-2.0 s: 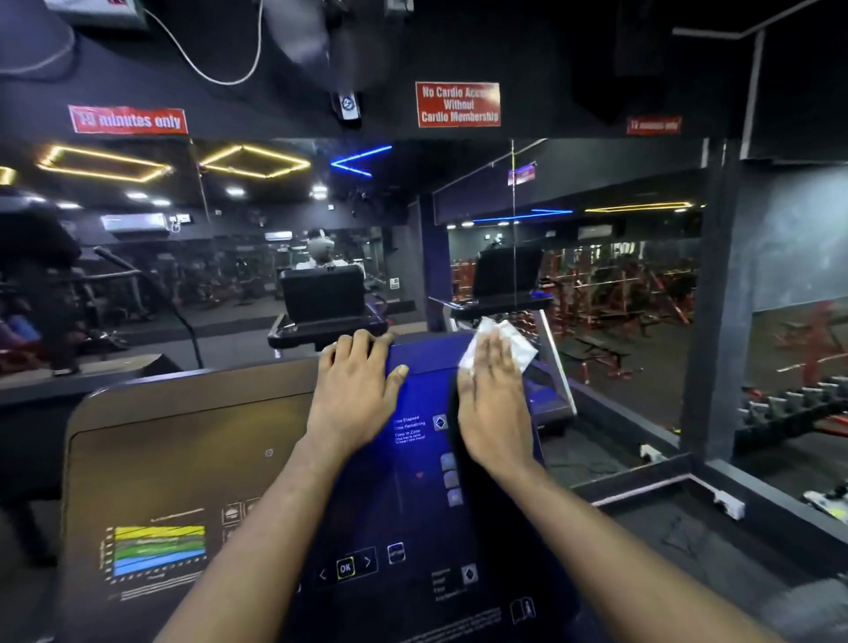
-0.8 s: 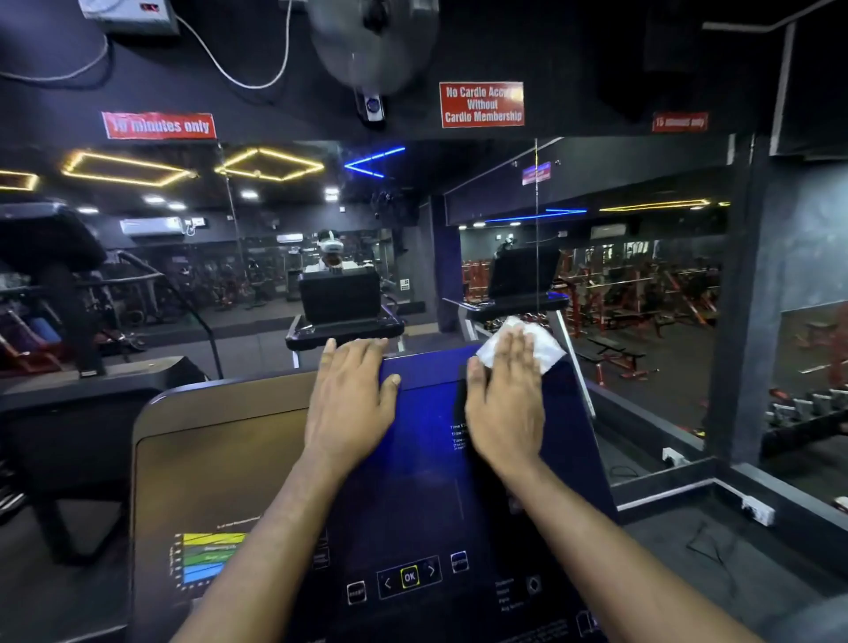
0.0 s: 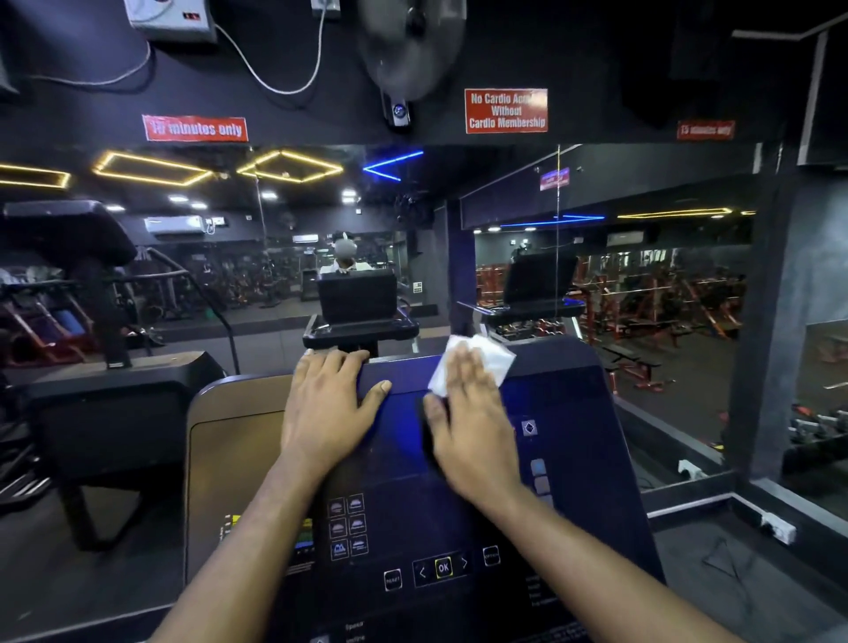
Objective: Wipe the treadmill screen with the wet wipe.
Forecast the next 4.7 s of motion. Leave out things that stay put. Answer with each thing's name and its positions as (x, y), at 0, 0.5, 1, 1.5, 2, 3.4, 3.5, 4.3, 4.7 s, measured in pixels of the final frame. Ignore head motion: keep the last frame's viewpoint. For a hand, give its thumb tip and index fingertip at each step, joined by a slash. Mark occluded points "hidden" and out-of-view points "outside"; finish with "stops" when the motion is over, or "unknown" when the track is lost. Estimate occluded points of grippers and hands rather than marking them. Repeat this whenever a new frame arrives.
white folded wet wipe: (472, 367) (435, 399) (451, 376) (343, 387) (275, 424) (240, 461) (298, 435) (280, 409) (234, 482)
left hand: (383, 382)/(363, 358) (346, 394)/(335, 354) (283, 405)/(261, 362) (235, 430)/(205, 373) (175, 490)/(179, 431) (161, 458)/(174, 399) (160, 460)/(172, 397) (158, 483)/(174, 425) (166, 469)/(181, 415)
right hand: (435, 392)/(462, 348) (405, 437)/(421, 385) (413, 397)/(447, 360) (304, 419)/(335, 366) (247, 470)/(257, 413) (201, 511)/(226, 445) (260, 472)/(290, 417) (243, 445)/(271, 391) (194, 527)/(215, 463)

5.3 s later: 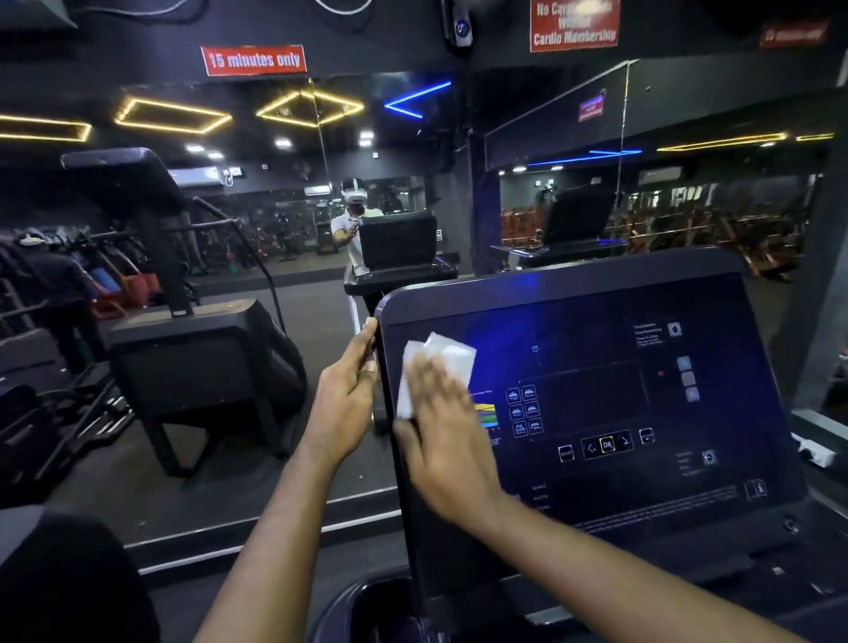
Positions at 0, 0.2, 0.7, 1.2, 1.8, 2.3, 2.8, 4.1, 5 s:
white folded wet wipe: (436, 374) (459, 359) (501, 347) (514, 398) (583, 314) (521, 285) (580, 293) (621, 372) (707, 364)
left hand: (369, 366)/(373, 322) (372, 367)/(374, 321) (380, 374)/(370, 324) (397, 362)/(378, 316) (478, 290)/(467, 274) (453, 301)/(461, 268) (478, 292)/(468, 277) (500, 293)/(468, 276) (592, 301)/(543, 264)
right hand: (404, 413)/(418, 360) (437, 394)/(443, 344) (464, 386)/(484, 338) (499, 444)/(493, 389) (545, 338)/(562, 298) (499, 314)/(501, 272) (558, 323)/(562, 278) (602, 410)/(603, 362) (681, 396)/(686, 351)

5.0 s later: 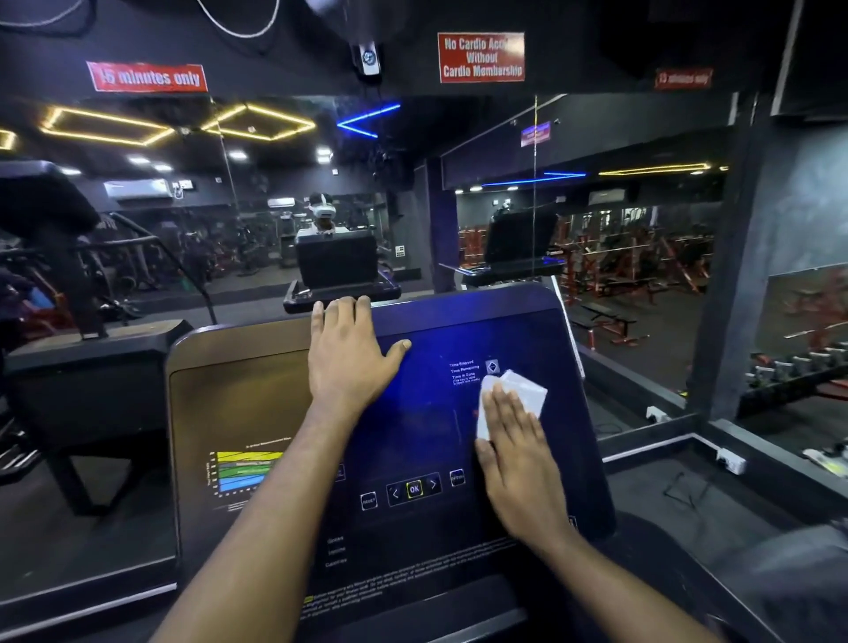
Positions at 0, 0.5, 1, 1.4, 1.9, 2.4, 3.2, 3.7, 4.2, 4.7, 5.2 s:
white folded wet wipe: (510, 403) (558, 388) (577, 404) (578, 419) (475, 415) (443, 455) (375, 493) (350, 467) (337, 428) (243, 468) (252, 479)
left hand: (405, 340)/(361, 302) (408, 337)/(359, 301) (416, 341)/(360, 303) (407, 338)/(356, 294) (315, 400)/(267, 365) (255, 426)/(205, 397) (199, 485)/(171, 424) (154, 490)/(157, 435) (146, 497)/(157, 439) (150, 500)/(162, 443) (170, 487)/(163, 440)
right hand: (484, 436)/(494, 389) (530, 408)/(546, 370) (549, 413)/(574, 385) (542, 417)/(575, 396) (440, 444)/(464, 401) (418, 495)/(427, 444) (346, 554)/(353, 488) (320, 517)/(334, 460) (299, 458)/(333, 412) (204, 516)/(228, 456) (214, 533)/(237, 471)

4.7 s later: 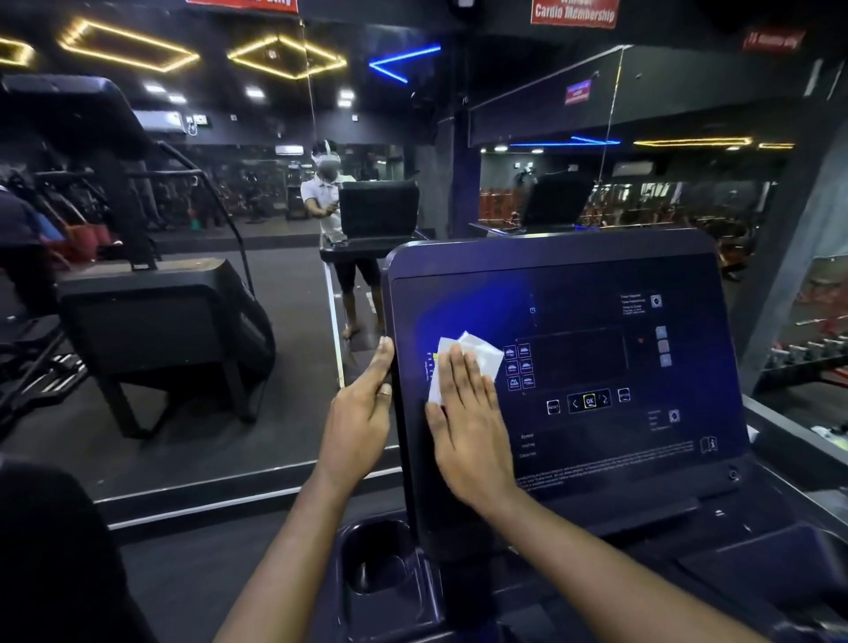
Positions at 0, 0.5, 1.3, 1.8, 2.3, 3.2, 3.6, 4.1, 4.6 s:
white folded wet wipe: (465, 366) (469, 377) (527, 385) (461, 445) (477, 503) (579, 354) (545, 424) (610, 445) (619, 352)
left hand: (379, 388)/(390, 340) (396, 379)/(382, 340) (400, 382)/(382, 345) (400, 388)/(384, 350) (401, 388)/(383, 353) (400, 390)/(381, 359) (431, 409)/(415, 360) (448, 425)/(430, 375) (474, 414)/(476, 372)
right hand: (434, 403)/(448, 356) (439, 419)/(454, 370) (485, 407)/(515, 371) (427, 489)/(443, 436) (440, 542)/(464, 489) (534, 353)/(569, 332) (504, 445)/(530, 405) (568, 440)/(608, 425) (579, 355)/(607, 332)

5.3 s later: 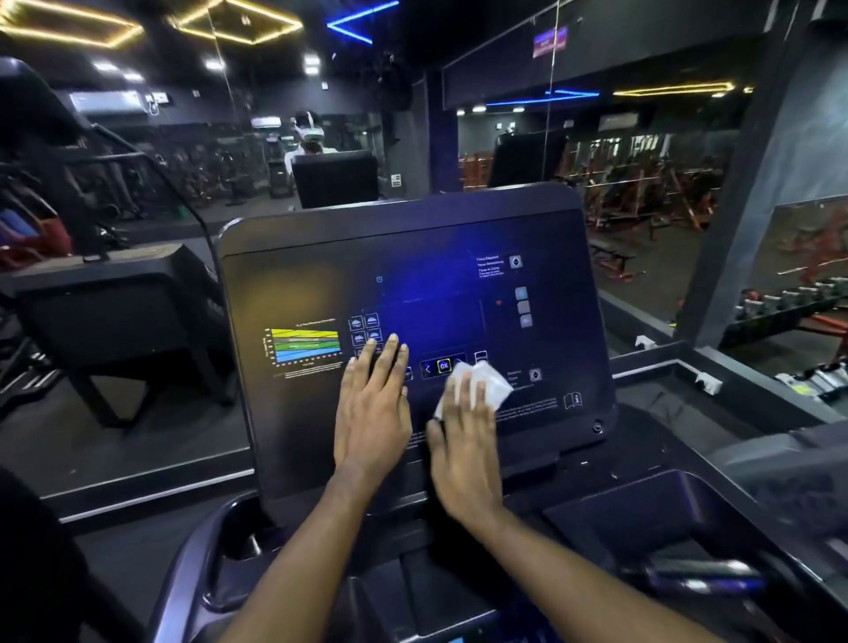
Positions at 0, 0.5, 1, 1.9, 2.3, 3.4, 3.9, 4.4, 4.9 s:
white folded wet wipe: (474, 391) (530, 391) (595, 386) (508, 311) (581, 288) (599, 425) (561, 438) (498, 457) (336, 500)
left hand: (397, 389)/(397, 349) (402, 395)/(399, 350) (444, 383)/(433, 336) (444, 385)/(433, 336) (443, 386)/(432, 338) (441, 392)/(432, 340) (380, 404)/(376, 352) (302, 429)/(300, 377) (254, 433)/(256, 381)
right hand: (435, 420)/(457, 377) (495, 411)/(522, 379) (556, 382)/(592, 370) (483, 343)/(489, 304) (546, 299)/(569, 273) (559, 404)/(602, 416) (517, 397)/(567, 427) (456, 421)/(508, 447) (264, 510)/(333, 489)

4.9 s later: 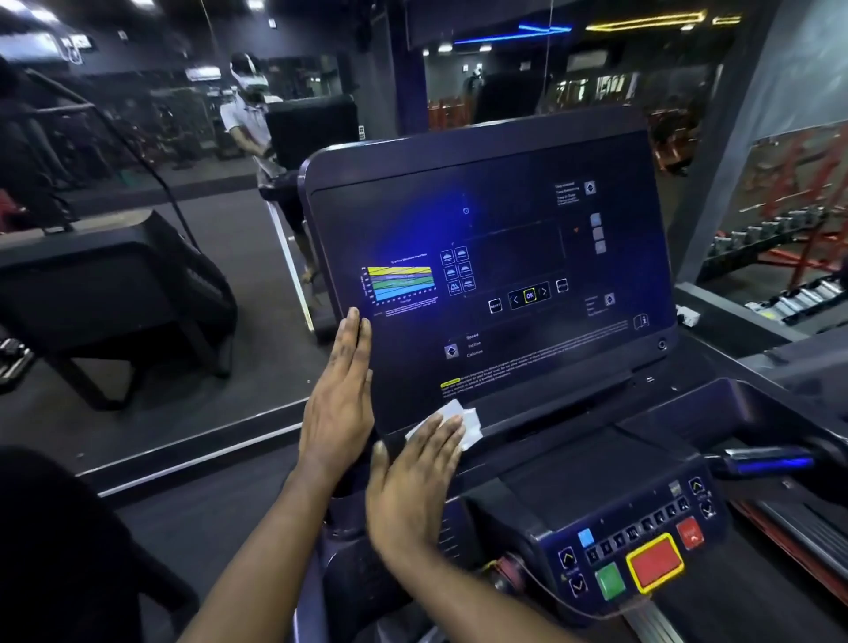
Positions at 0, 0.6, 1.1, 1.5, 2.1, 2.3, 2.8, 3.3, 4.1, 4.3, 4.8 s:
white folded wet wipe: (447, 428) (438, 458) (444, 473) (524, 450) (576, 425) (618, 400) (649, 392) (684, 378) (692, 354) (691, 340) (686, 349)
left hand: (363, 372)/(363, 319) (360, 377)/(369, 322) (362, 387)/(373, 333) (361, 426)/(388, 365) (436, 421)/(462, 369) (469, 426)/(489, 380) (527, 431)/(549, 393) (555, 429)/(565, 385) (607, 377)/(577, 338) (605, 378)/(576, 338) (601, 380)/(577, 339)
right hand: (382, 443)/(437, 420) (378, 464)/(441, 444) (392, 469)/(449, 457) (488, 433)/(518, 445) (567, 403)/(577, 410) (611, 372)/(611, 373) (645, 361)/(623, 374) (677, 341)/(662, 350) (706, 330)/(664, 331) (712, 304)/(655, 316) (709, 290)/(656, 309)

